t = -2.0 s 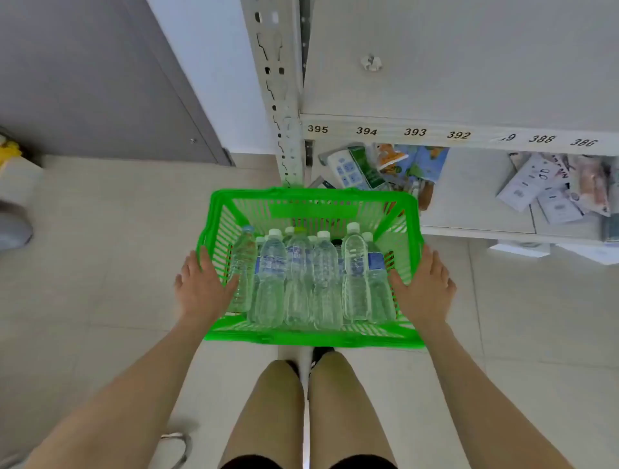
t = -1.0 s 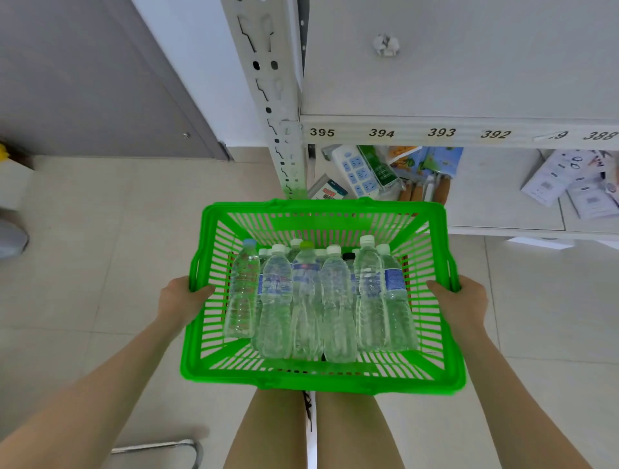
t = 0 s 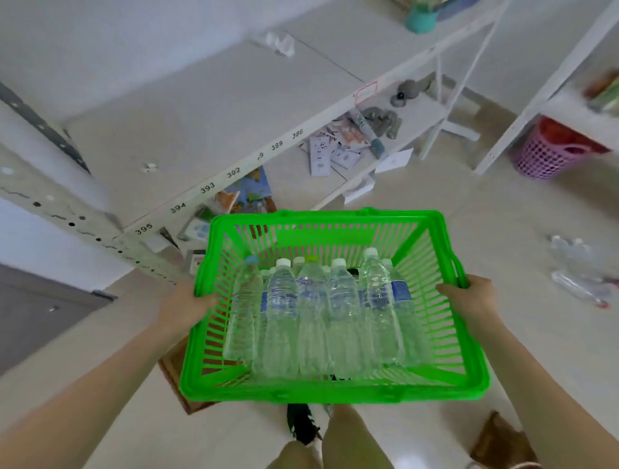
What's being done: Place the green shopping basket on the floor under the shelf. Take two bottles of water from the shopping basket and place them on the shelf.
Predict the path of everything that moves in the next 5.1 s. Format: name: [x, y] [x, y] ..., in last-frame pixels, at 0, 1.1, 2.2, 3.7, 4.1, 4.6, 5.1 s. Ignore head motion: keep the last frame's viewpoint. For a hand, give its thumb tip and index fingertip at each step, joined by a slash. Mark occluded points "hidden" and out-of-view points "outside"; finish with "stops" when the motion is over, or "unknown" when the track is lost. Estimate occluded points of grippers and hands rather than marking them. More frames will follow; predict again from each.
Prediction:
green shopping basket: [331, 305] [549, 232] [582, 169] [519, 201] [522, 198] stops
left hand: [224, 297]/[207, 311] [471, 172]/[468, 171] [523, 132]/[518, 132] [483, 169]/[476, 170] [482, 174]/[475, 167] [506, 185]/[502, 173] [524, 188]/[513, 179]
right hand: [436, 287]/[447, 293] outside outside [570, 217]/[571, 227] [570, 220]/[578, 225] [575, 207]/[584, 214] [554, 204]/[568, 205]

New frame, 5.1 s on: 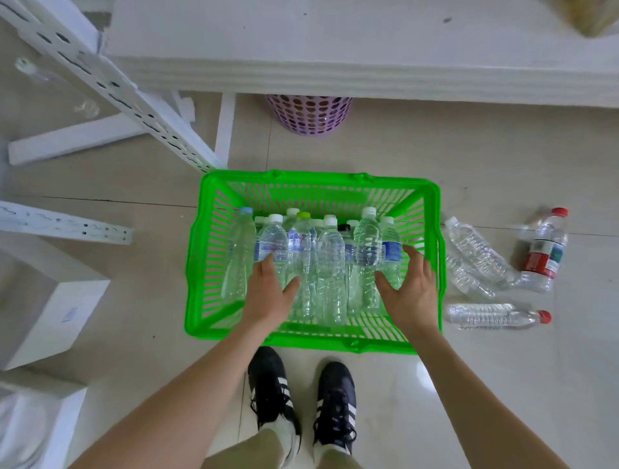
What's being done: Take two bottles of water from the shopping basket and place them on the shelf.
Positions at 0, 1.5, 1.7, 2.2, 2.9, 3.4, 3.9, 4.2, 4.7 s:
clear water bottle with green cap: [303, 267] [301, 286] [298, 304] [272, 375] hidden hidden hidden hidden hidden
clear swirl-ribbed water bottle with white cap: [368, 258] [364, 281] [377, 286] [437, 332] hidden hidden hidden hidden hidden
left hand: [299, 275]/[270, 251] [317, 292]/[307, 273] [316, 310]/[305, 286] [318, 377]/[288, 308] unknown
right hand: [377, 275]/[403, 249] [358, 289]/[358, 275] [372, 297]/[371, 281] [426, 353]/[414, 298] unknown

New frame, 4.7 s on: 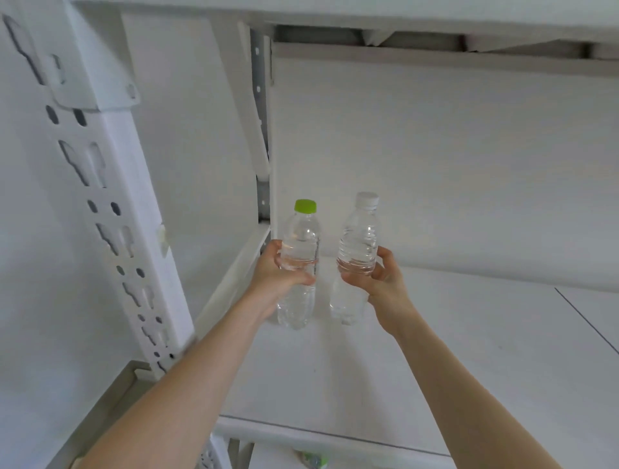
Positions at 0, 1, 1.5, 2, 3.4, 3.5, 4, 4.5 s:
clear water bottle with green cap: [299, 264] [301, 245] [302, 228] [303, 227] [297, 236] stops
clear swirl-ribbed water bottle with white cap: [355, 258] [340, 247] [332, 232] [333, 230] [327, 239] stops
left hand: [316, 284]/[298, 252] [308, 295]/[291, 263] [307, 275]/[295, 249] [307, 273]/[295, 246] outside outside outside outside
right hand: [342, 280]/[360, 252] [325, 281]/[342, 256] [320, 265]/[333, 243] [321, 262]/[336, 240] outside outside outside outside

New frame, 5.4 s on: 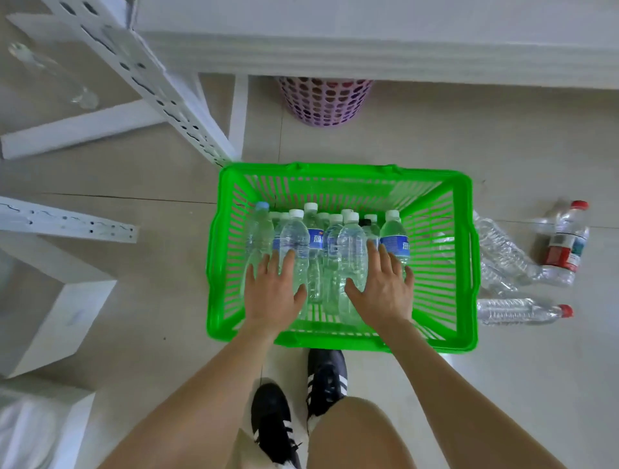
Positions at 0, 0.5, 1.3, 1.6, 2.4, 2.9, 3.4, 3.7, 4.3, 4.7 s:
clear ribbed water bottle with white cap: [294, 261] [295, 263] [282, 268] [260, 279] hidden hidden hidden hidden hidden hidden
clear ribbed water bottle with white cap: [352, 266] [352, 268] [366, 259] [392, 282] hidden hidden hidden hidden hidden hidden
left hand: [305, 283]/[289, 248] [313, 267]/[278, 238] [306, 276]/[267, 242] [291, 298]/[236, 236] unknown
right hand: [346, 277]/[373, 239] [334, 269]/[370, 242] [342, 267]/[388, 228] [351, 296]/[433, 225] unknown

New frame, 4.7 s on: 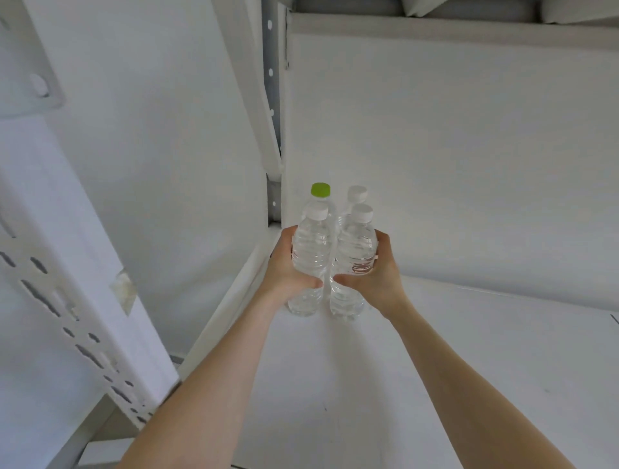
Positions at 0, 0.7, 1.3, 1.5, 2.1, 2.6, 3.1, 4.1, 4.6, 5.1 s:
left hand: [324, 283]/[306, 233] [326, 292]/[309, 235] [295, 327]/[285, 274] [300, 366]/[295, 313] outside outside unknown
right hand: [334, 280]/[362, 236] [339, 282]/[368, 239] [365, 310]/[387, 273] [374, 348]/[395, 308] outside outside unknown

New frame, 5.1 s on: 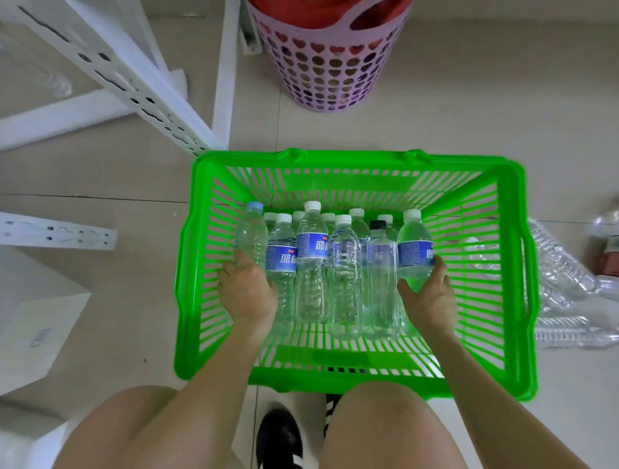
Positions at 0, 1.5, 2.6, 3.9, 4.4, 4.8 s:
clear water bottle with blue cap: [249, 256] [255, 292] [261, 429] hidden hidden hidden
water bottle with blue label and white cap: [415, 269] [407, 280] [482, 391] hidden hidden hidden
left hand: [269, 285]/[234, 258] [274, 297]/[262, 298] unknown
right hand: [400, 282]/[433, 259] [399, 283]/[417, 267] [493, 462]/[483, 339] unknown

